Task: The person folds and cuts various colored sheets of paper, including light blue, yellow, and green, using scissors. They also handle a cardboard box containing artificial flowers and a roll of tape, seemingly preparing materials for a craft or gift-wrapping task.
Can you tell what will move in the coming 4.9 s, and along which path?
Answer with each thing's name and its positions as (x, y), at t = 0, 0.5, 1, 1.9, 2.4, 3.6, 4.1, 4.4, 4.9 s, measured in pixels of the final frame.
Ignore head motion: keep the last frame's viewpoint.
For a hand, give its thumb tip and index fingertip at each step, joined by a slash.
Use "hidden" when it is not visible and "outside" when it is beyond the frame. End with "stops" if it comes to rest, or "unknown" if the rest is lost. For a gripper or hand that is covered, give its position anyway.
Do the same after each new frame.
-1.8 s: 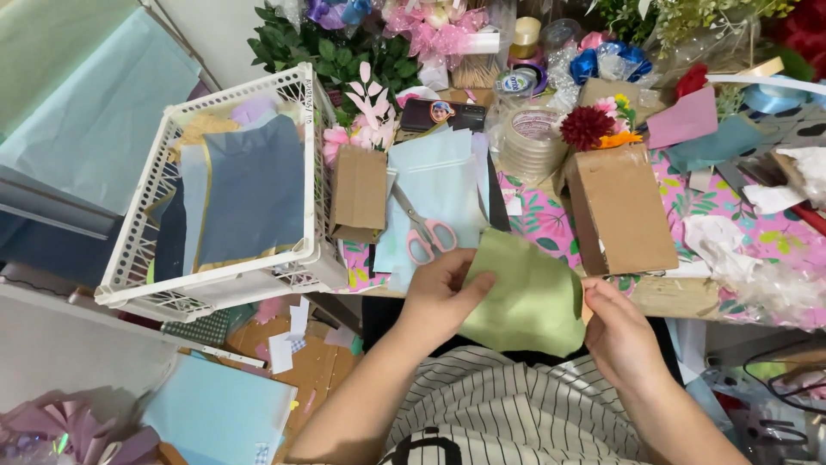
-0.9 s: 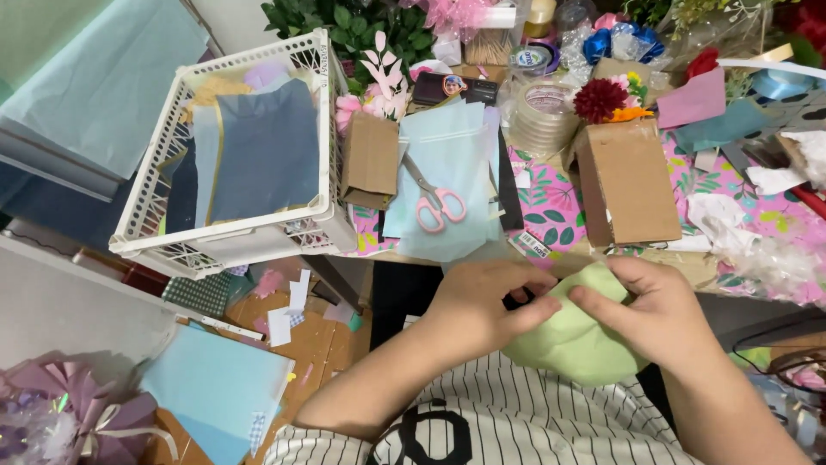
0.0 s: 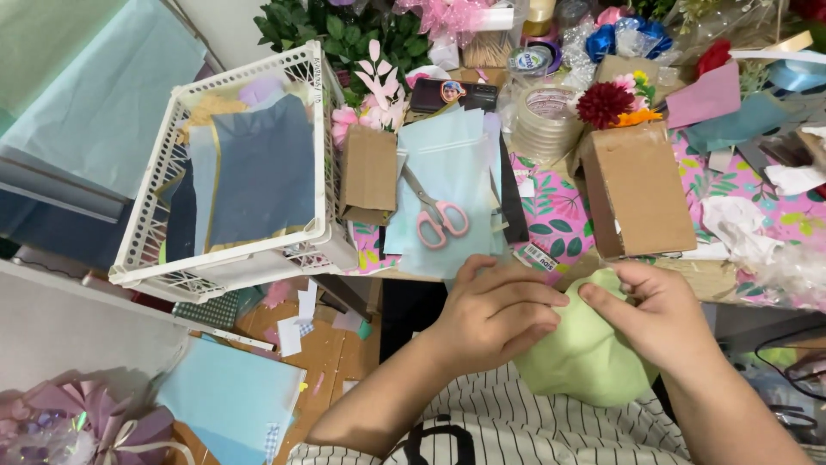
light green paper sheet: (583, 346) (599, 326) (632, 299) (615, 328) (674, 330) (717, 313) (709, 307) (712, 307) (697, 324)
left hand: (553, 319)/(551, 318) (548, 324)/(545, 320) (494, 277)/(497, 264) (572, 306)/(619, 266) (631, 304)/(691, 267) (661, 288)/(709, 271) (657, 285)/(698, 268) (660, 285)/(703, 271) (671, 301)/(699, 275)
right hand: (585, 290)/(583, 294) (607, 268)/(607, 272) (674, 246)/(674, 248) (603, 287)/(610, 243) (712, 280)/(706, 280) (814, 263)/(825, 261) (769, 276)/outside (786, 275)/(818, 252) (692, 298)/(727, 234)

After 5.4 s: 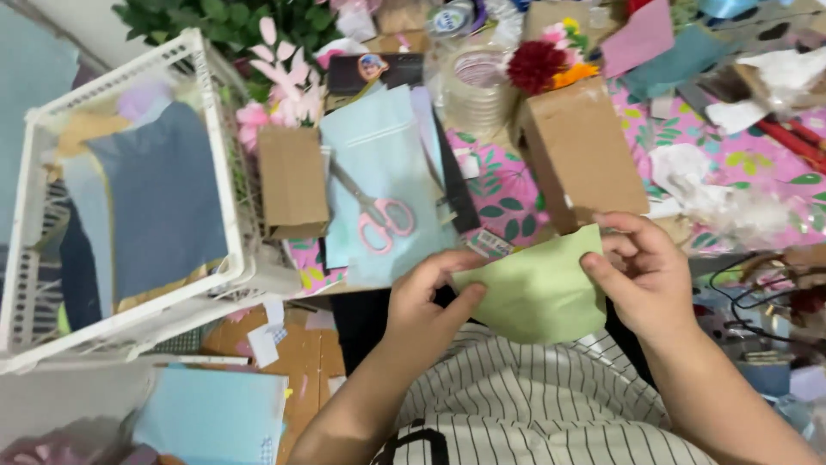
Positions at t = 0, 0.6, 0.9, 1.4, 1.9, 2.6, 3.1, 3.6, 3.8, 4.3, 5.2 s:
light green paper sheet: (538, 289) (462, 294) (465, 284) (474, 287) (463, 281) (467, 279) (466, 276) (469, 286) (491, 283) (507, 313) (555, 296)
left hand: (477, 285)/(478, 260) (397, 285)/(398, 270) (398, 280)/(398, 265) (411, 281)/(408, 265) (401, 277)/(404, 270) (405, 273)/(403, 255) (414, 273)/(420, 263) (426, 287)/(421, 248) (502, 325)/(483, 280) (502, 285)/(508, 289) (561, 272)/(556, 277)
right hand: (589, 259)/(600, 223) (543, 267)/(546, 262) (554, 272)/(555, 275) (564, 272)/(571, 276) (553, 270)/(564, 276) (555, 265)/(559, 265) (546, 253)/(555, 204) (541, 244)/(536, 242) (517, 263)/(517, 265) (527, 278)/(523, 281) (576, 290)/(581, 295)

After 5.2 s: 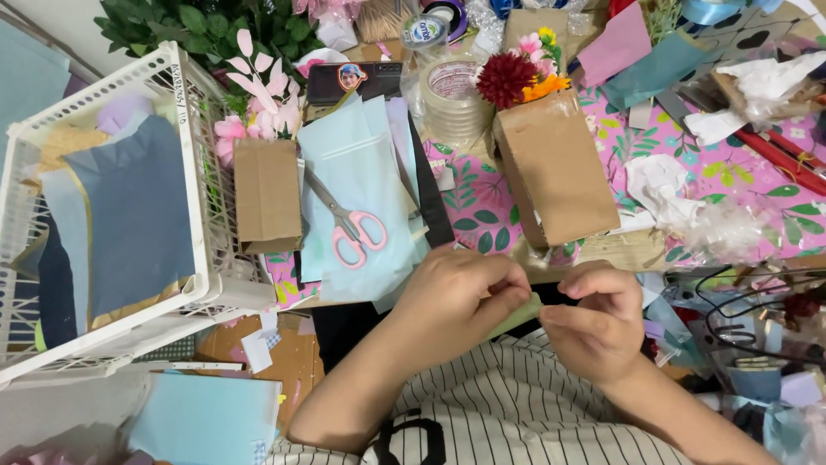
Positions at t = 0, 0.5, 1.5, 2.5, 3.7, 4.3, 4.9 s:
light green paper sheet: (519, 314) (528, 307) (549, 295) (557, 329) (534, 355) (539, 356) (540, 338)
left hand: (524, 290)/(521, 294) (528, 279)/(525, 288) (533, 263)/(533, 263) (537, 268)/(534, 269) (544, 323)/(540, 256) (546, 326)/(541, 252) (553, 305)/(551, 249)
right hand: (546, 305)/(549, 311) (557, 322)/(556, 323) (734, 237)/(759, 200) (702, 263)/(759, 214) (554, 295)/(560, 300) (558, 291)/(559, 290) (752, 231)/(733, 229)

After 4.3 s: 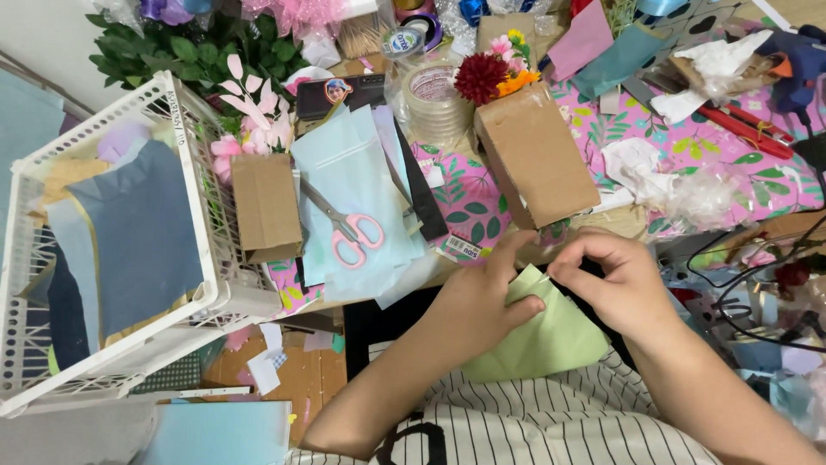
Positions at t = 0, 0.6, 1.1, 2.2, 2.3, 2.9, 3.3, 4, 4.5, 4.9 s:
light green paper sheet: (539, 333) (538, 316) (551, 321) (561, 314) (548, 308) (528, 258) (547, 243) (497, 215) (500, 225) (474, 219)
left hand: (543, 304)/(531, 235) (547, 282)/(541, 232) (555, 285)/(550, 241) (580, 280)/(572, 225) (567, 267)/(559, 222) (456, 265)/(451, 233) (481, 291)/(463, 215) (475, 260)/(413, 203) (493, 282)/(488, 267) (488, 277)/(495, 279)
right hand: (551, 270)/(552, 269) (725, 199)/(708, 200) (693, 202)/(731, 203) (588, 284)/(576, 232) (565, 283)/(569, 255) (639, 276)/(605, 222) (616, 253)/(620, 226) (527, 305)/(517, 292) (523, 292)/(516, 291) (518, 284)/(502, 276)

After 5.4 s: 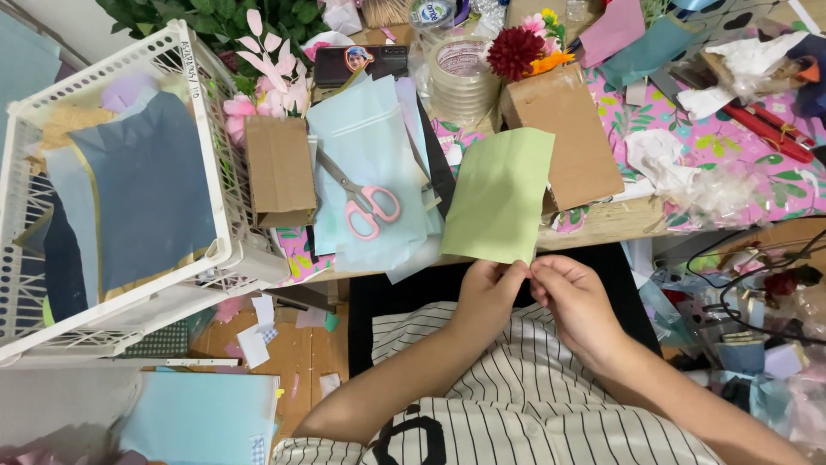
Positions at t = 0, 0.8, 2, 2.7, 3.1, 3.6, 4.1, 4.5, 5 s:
light green paper sheet: (499, 196) (492, 200) (507, 210) (518, 215) (529, 216) (597, 170) (624, 171) (631, 159) (609, 171)
left hand: (525, 267)/(530, 275) (512, 268)/(514, 251) (514, 281)/(518, 255) (513, 297)/(526, 274) (542, 287)/(532, 295) (598, 244)/(588, 247) (597, 224)/(603, 228) (595, 211)/(594, 214) (588, 223)/(592, 222)
right hand: (535, 267)/(524, 271) (536, 266)/(532, 279) (538, 280)/(542, 284) (622, 223)/(604, 237) (661, 230)/(669, 232) (708, 192)/(712, 201) (739, 196)/(733, 196) (713, 199)/(724, 189) (740, 205)/(746, 206)

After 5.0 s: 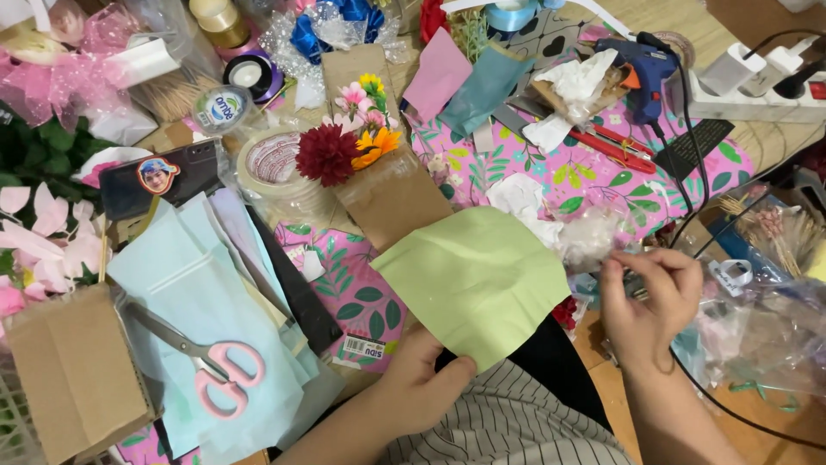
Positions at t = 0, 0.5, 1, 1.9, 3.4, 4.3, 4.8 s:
light green paper sheet: (475, 284) (472, 317) (414, 357) (433, 395) (416, 376) (416, 371) (413, 348)
left hand: (470, 358)/(473, 360) (429, 408)/(438, 415) (350, 458)/(362, 420) outside/(355, 445) outside (380, 430)/(378, 434) (369, 413)/(369, 420)
right hand: (615, 255)/(620, 257) (615, 312)/(576, 260) (511, 363)/(537, 305) (507, 408)/(483, 339) (448, 427)/(439, 422) (454, 413)/(454, 429) (469, 380)/(480, 408)

